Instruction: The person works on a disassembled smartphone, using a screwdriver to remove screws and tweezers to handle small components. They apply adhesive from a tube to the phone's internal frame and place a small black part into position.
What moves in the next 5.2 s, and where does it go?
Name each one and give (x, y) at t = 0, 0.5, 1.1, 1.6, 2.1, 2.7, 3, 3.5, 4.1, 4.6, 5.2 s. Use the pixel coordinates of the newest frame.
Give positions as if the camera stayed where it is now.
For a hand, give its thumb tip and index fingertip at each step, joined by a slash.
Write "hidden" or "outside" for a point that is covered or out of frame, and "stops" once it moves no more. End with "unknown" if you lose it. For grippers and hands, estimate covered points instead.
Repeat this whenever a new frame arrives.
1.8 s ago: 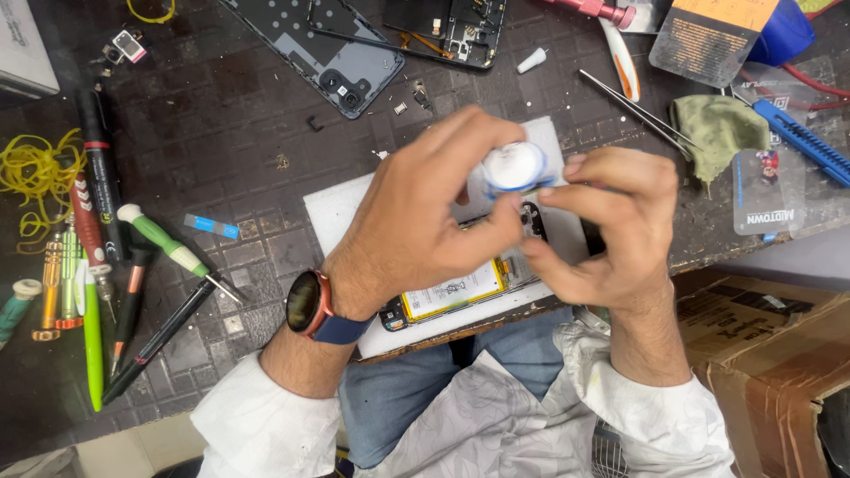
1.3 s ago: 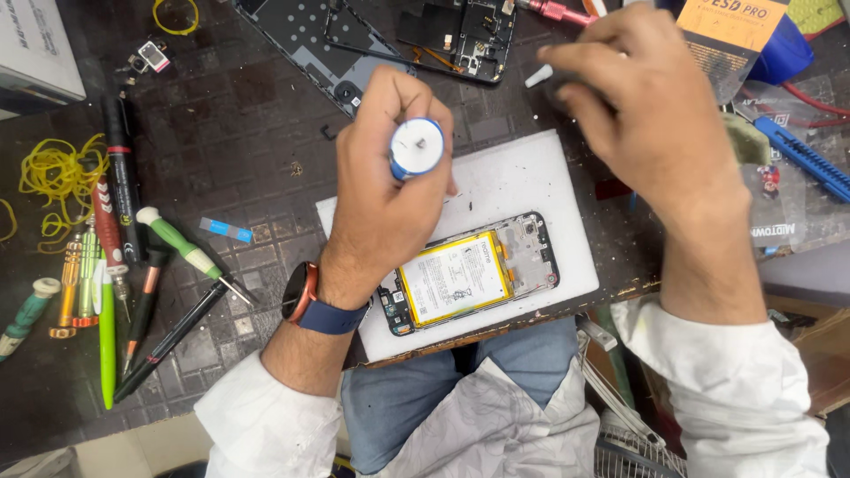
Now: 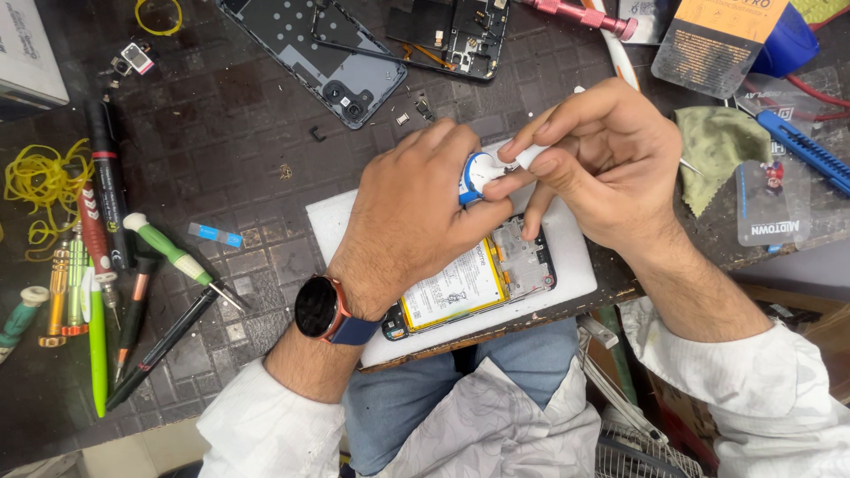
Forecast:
blue and white adhesive tube: (478, 177) (477, 176) (476, 177) (477, 180) (479, 184) outside outside outside outside outside outside
white nozzle cap: (531, 157) (529, 155) (529, 161) (520, 171) (531, 192) (681, 23) (647, 40) (649, 42) (649, 42) (691, 15) (684, 28)
orange ESD Pro packet: (715, 37) (715, 37) (715, 37) (715, 37) (715, 37) (715, 37) (715, 37) (716, 21) (729, 14) (712, 12) (712, 12)
silver tweezers: (689, 165) (689, 165) (689, 165) (689, 165) (689, 165) (689, 165) (689, 165) (601, 77) (640, 109) stops
left hand: (502, 203)/(469, 165) (501, 202)/(471, 164) (500, 203)/(469, 165) (503, 199)/(468, 168) (506, 208)/(485, 151) (298, 74)/(263, 49) (382, 117)/(372, 91) (368, 109)/(356, 99) (362, 104)/(352, 102) (169, 70)/(253, 85) outside/(75, 180)
right hand: (546, 146)/(552, 131) (546, 149)/(553, 131) (547, 158)/(560, 148) (515, 176)/(543, 166) (493, 202)/(508, 170) (664, 43)/(672, 18) (677, 64)/(670, 35) (621, 96)/(687, 26) (739, 59)/(732, 38) (707, 75)/(711, 59) (500, 95)/(501, 42)

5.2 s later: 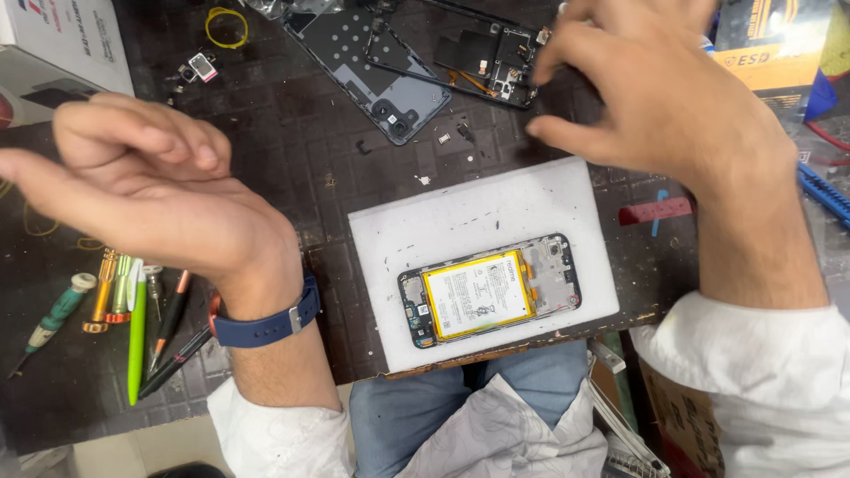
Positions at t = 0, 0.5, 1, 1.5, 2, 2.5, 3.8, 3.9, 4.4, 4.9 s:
small black flex part: (466, 131) (466, 131) (475, 132) (517, 70) (625, 224) (571, 302) (568, 301) (572, 301) (568, 301) (564, 300)
left hand: outside/(167, 167) (22, 165)/(156, 173) (46, 154)/(173, 169) (59, 148)/(185, 166) (78, 140)/(194, 166) (90, 132)/(198, 165) (101, 125)/(200, 157) (101, 126)/(199, 157) (102, 124)/(203, 162) (88, 122)/(198, 160)
right hand: (551, 123)/(560, 75) (487, 143)/(473, 108) (478, 140)/(489, 129) (544, 68)/(541, 64) (634, 232)/(642, 209) (587, 314)/(585, 298) (589, 327)/(584, 296) (594, 321)/(591, 294) (604, 338)/(582, 297) (600, 328)/(582, 299)

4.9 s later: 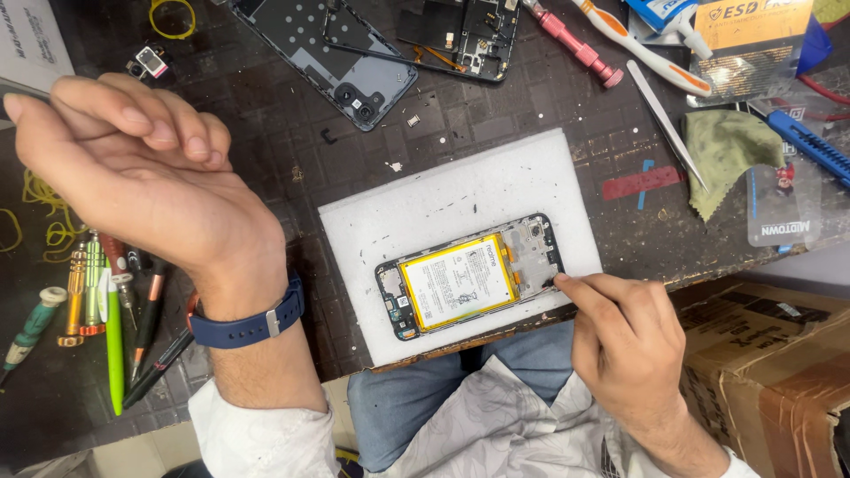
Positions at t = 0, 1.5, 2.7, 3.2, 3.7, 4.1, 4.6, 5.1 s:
small black earpiece speaker: hidden (460, 95) (562, 261) (555, 258) (556, 255) (552, 253) (591, 241) (558, 257)
left hand: (18, 133)/(150, 165) (31, 125)/(167, 160) (51, 124)/(178, 158) stops
right hand: (588, 306)/(568, 279) (470, 99)/(481, 81) (571, 272)/(566, 247) (561, 271)/(555, 240) (564, 272)/(562, 240) (561, 266)/(562, 244) (599, 253)/(599, 227) (567, 272)/(561, 245)

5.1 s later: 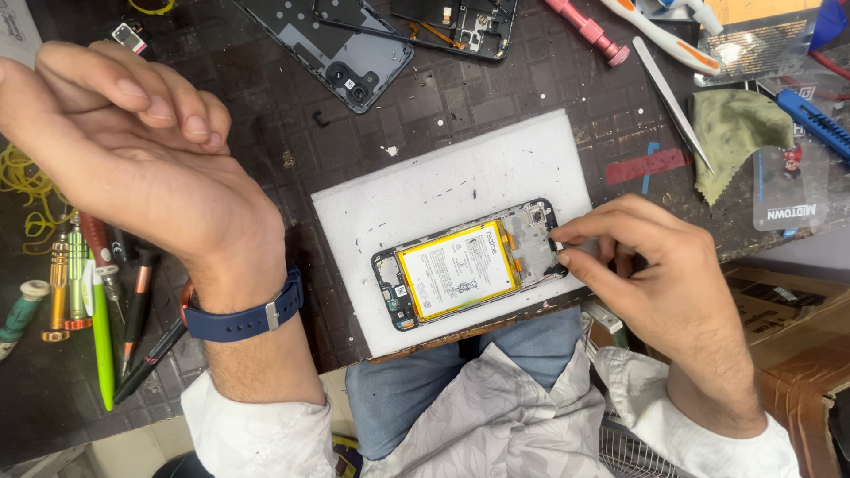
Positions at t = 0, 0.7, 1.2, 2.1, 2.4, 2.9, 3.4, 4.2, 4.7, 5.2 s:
left hand: (8, 112)/(152, 150) (14, 108)/(153, 144) (8, 103)/(154, 143) (9, 99)/(153, 145) (6, 95)/(148, 136) (3, 84)/(154, 127) (26, 81)/(169, 141) (123, 44)/(231, 111) (161, 45)/(258, 112) (173, 45)/(265, 110)
right hand: (566, 261)/(560, 234) (570, 251)/(563, 228) (569, 247)/(562, 230) (581, 252)/(558, 239) (580, 250)/(573, 241) (502, 5)/outside (490, 16)/(495, 0) outside outside outside

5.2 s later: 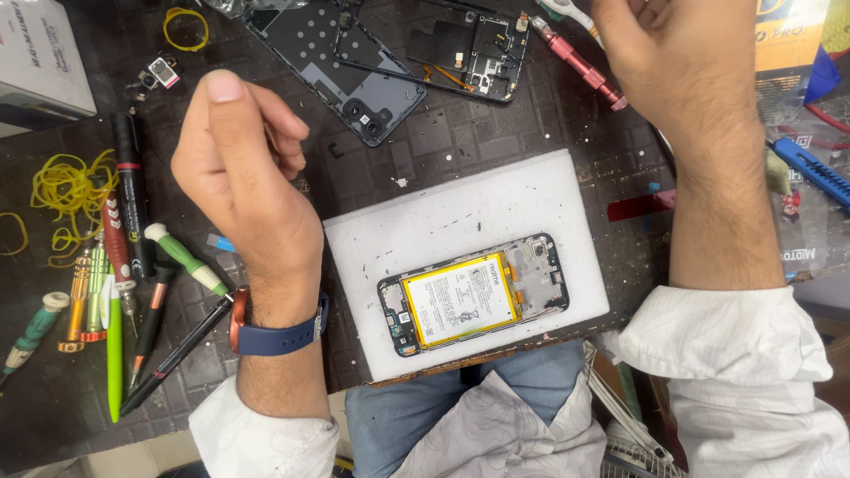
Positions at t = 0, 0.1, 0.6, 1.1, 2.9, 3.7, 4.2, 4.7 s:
small black camera module: hidden hidden hidden hidden hidden (561, 136) (547, 253) (544, 247)
left hand: (219, 85)/(295, 142) (220, 85)/(295, 142) (220, 86)/(297, 141) (225, 86)/(299, 140) (247, 85)/(313, 145) (266, 90)/(326, 148) (280, 86)/(335, 148) (285, 86)/(338, 147)
right hand: outside/(610, 19) outside/(617, 19) outside/(635, 25) outside/(632, 27) (539, 37)/(557, 20) (588, 127)/(572, 122) (564, 251)/(558, 238) (555, 247)/(551, 231)

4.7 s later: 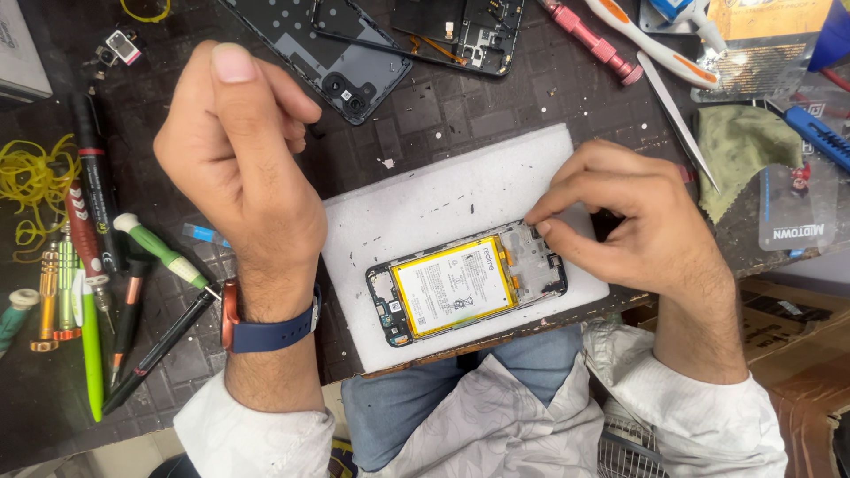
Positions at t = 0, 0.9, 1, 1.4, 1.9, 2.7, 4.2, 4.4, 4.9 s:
small black camera module: (534, 227) (538, 231) (537, 231) (539, 231) (557, 211) (534, 236) (586, 99) (640, 71) (608, 114)
left hand: (229, 58)/(302, 127) (231, 58)/(300, 127) (230, 58)/(299, 127) (229, 61)/(299, 126) (221, 60)/(292, 127) (231, 58)/(299, 127) (411, 104)/(408, 143) (469, 151)/(453, 163) (484, 165)/(487, 126)
right hand: (546, 226)/(541, 210) (552, 230)/(539, 213) (554, 231)/(541, 213) (557, 229)/(542, 216) (568, 215)/(562, 197) (548, 237)/(540, 217) (599, 76)/(606, 76) (652, 50)/(680, 45) (625, 108)/(664, 64)

